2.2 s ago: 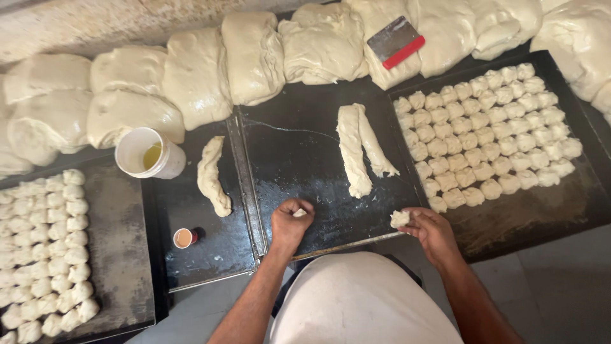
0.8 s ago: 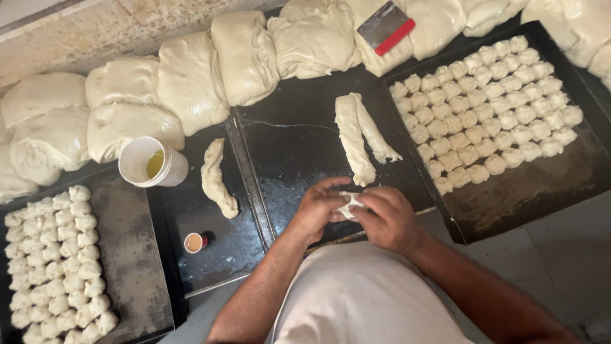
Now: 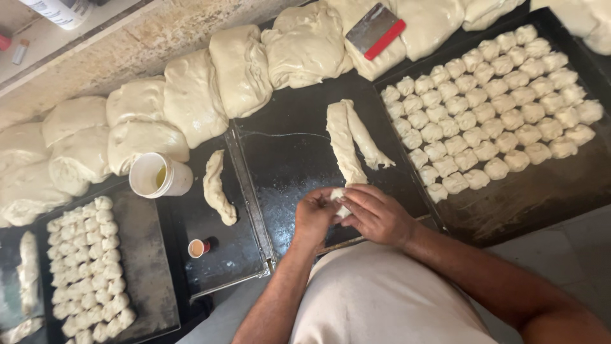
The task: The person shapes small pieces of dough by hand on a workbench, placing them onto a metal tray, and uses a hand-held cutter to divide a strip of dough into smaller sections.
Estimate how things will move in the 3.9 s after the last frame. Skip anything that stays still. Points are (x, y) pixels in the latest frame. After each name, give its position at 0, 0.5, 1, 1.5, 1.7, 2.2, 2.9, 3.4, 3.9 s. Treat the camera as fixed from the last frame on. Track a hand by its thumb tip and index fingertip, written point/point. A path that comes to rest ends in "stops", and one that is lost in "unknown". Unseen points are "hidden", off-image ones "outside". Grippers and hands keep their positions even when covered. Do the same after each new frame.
long dough strip: (343, 144) (343, 144) (343, 144) (343, 144) (343, 144) (358, 146) (337, 162) (376, 189) (361, 217)
small dough piece: (340, 202) (347, 200) outside outside stops
left hand: (342, 201)/(341, 189) (333, 206)/(341, 198) (293, 209)/(298, 204) (297, 212)/(302, 207) (299, 207)/(302, 202) (289, 212)/(292, 207) (346, 188)/(331, 172) (332, 213)/(333, 212) (333, 233)/(327, 231)
right hand: (345, 215)/(345, 198) (342, 204)/(341, 189) outside outside (546, 120)/(559, 104) (351, 120)/(345, 102) (336, 156)/(327, 143) (451, 162)/(448, 141) (417, 211)/(408, 196)

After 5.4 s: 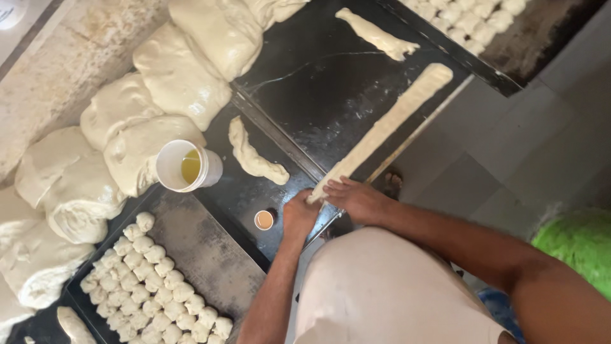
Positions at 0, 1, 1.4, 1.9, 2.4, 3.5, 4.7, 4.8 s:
metal dough scraper with red handle: hidden outside outside (298, 48) (314, 44) (404, 127) (492, 18) (458, 58)
long dough strip: (380, 131) (398, 120) (396, 110) (400, 120) (396, 128) (416, 104) (408, 110) (406, 114)
left hand: (319, 203)/(314, 194) (340, 183)/(321, 180) (336, 179)/(324, 174) (339, 185)/(324, 181) (336, 191)/(322, 187) (348, 179)/(336, 176) (351, 173)/(338, 172) (351, 172)/(338, 171)
right hand: (339, 216)/(326, 197) outside outside outside (289, 45)/(290, 39) (393, 114)/(389, 102) outside (452, 35)/(449, 13)

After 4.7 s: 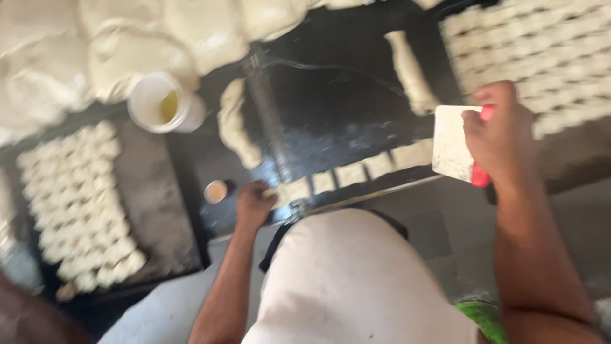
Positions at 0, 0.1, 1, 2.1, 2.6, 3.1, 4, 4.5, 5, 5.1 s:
metal dough scraper with red handle: (461, 144) (411, 161) (294, 194) (345, 113) stops
cut dough piece: hidden hidden (282, 198) (284, 192) (194, 220) (364, 133) (349, 149) (393, 148) (397, 145) (388, 144)
cut dough piece: hidden hidden hidden (295, 183) (307, 154) (331, 153) stops
left hand: (276, 197)/(266, 189) (276, 196)/(267, 188) (277, 212)/(270, 206) (286, 197)/(277, 182) (176, 227)/(190, 210) (365, 149)/(360, 130) (344, 144)/(339, 137) (392, 151)/(389, 140) (406, 151)/(404, 136) (400, 148)/(396, 127)
right hand: (460, 119)/(476, 101) (416, 138)/(423, 117) (285, 169)/(278, 152) (290, 177)/(285, 159) (309, 162)/(312, 147) (369, 139)/(369, 120) (367, 155)/(366, 140) (402, 147)/(408, 135) (411, 133)/(392, 132) (402, 144)/(390, 138)

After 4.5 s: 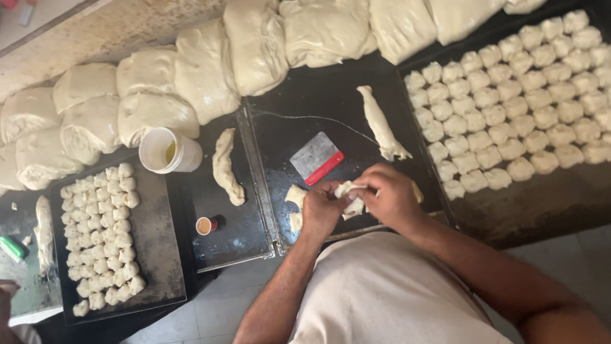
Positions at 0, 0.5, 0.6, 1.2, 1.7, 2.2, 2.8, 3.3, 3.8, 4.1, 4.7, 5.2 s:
short ragged dough strip: (380, 124) (380, 124) (380, 124) (380, 124) (380, 124) (380, 124) (380, 124) (367, 127) (368, 136) stops
cut dough piece: (349, 193) (349, 191) (342, 190) (344, 192) (448, 191) (450, 216) stops
cut dough piece: (296, 222) (296, 222) (296, 222) (296, 222) (296, 222) (292, 228) (301, 219) (322, 204) (314, 194) (322, 196) (332, 199) (330, 201)
left hand: (351, 196)/(350, 186) (354, 197)/(353, 183) (347, 195)/(342, 176) (339, 196)/(347, 181) (321, 205)/(325, 197) (285, 216)/(277, 208) (303, 225)/(296, 217) (324, 212)/(317, 199) (315, 200)/(309, 189) (322, 200)/(317, 191) (333, 201)/(328, 190) (336, 206)/(335, 191)
right hand: (352, 193)/(358, 183) (359, 180)/(347, 179) (358, 190)/(350, 183) (347, 209)/(346, 200) (454, 198)/(465, 181) (474, 211)/(476, 211) (381, 190)/(384, 182) (372, 165)/(373, 160) (369, 172)/(374, 152) (351, 198)/(347, 187) (339, 227)/(338, 205) (348, 194)/(339, 193)

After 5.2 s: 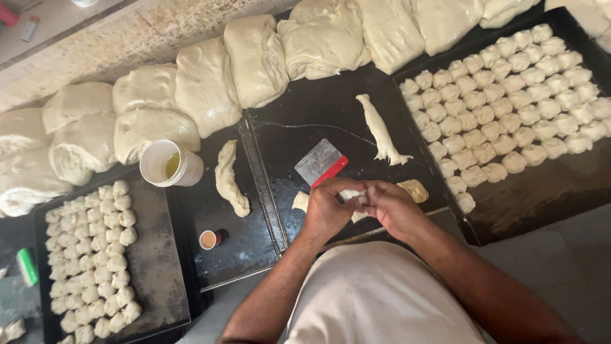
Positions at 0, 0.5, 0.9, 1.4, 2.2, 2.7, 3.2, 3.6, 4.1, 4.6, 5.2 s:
cut dough piece: (351, 195) (350, 193) (367, 192) (367, 186) (456, 192) (499, 196) stops
cut dough piece: (338, 219) (338, 219) (338, 219) (338, 219) (338, 219) (332, 217) (354, 202) (369, 191) (382, 185) (375, 187) (370, 190)
left hand: (363, 197)/(360, 182) (348, 200)/(351, 192) (364, 208)/(369, 181) (371, 196)/(364, 182) (337, 198)/(339, 191) (336, 226)/(326, 218) (359, 205)/(357, 195) (367, 197)/(364, 178) (377, 193)/(383, 179) (377, 199)/(367, 167) (372, 204)/(367, 190)
right hand: (370, 187)/(359, 187) (366, 240)/(371, 238) (377, 182)/(380, 183) (379, 181)/(380, 175) (453, 201)/(468, 183) (546, 179)/(542, 180) (365, 196)/(363, 192) (376, 191)/(376, 172) (395, 193)/(391, 189) (376, 187)/(378, 180) (414, 164)/(416, 156)

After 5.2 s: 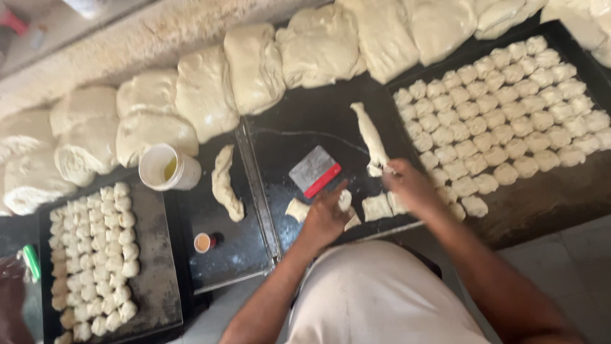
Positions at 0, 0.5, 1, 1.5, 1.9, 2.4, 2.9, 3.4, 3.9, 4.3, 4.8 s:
short ragged dough strip: (370, 140) (370, 140) (370, 140) (370, 140) (370, 140) (356, 143) (369, 143) (370, 136) stops
cut dough piece: (345, 200) (347, 198) (347, 200) (451, 201) (492, 199) stops
cut dough piece: (352, 221) (352, 221) (352, 221) (352, 221) (335, 219) (321, 212) (330, 218) (363, 196) (330, 203) (342, 198) (372, 209)
left hand: (347, 213)/(342, 200) (350, 200)/(349, 191) (344, 197)/(350, 188) (338, 205)/(341, 200) (336, 224)/(323, 211) (323, 214)/(322, 201) (334, 214)/(330, 202) (358, 203)/(357, 190) (335, 204)/(335, 188) (353, 197)/(349, 183) (353, 201)/(358, 197)
right hand: (385, 173)/(388, 166) (357, 214)/(353, 199) (350, 217)/(349, 209) (451, 211)/(464, 195) (508, 193)/(513, 190) (378, 180)/(379, 170) (391, 176)/(390, 170) (368, 202)/(366, 179) (344, 220)/(339, 209) (356, 195)/(348, 188) (366, 221)/(369, 218)

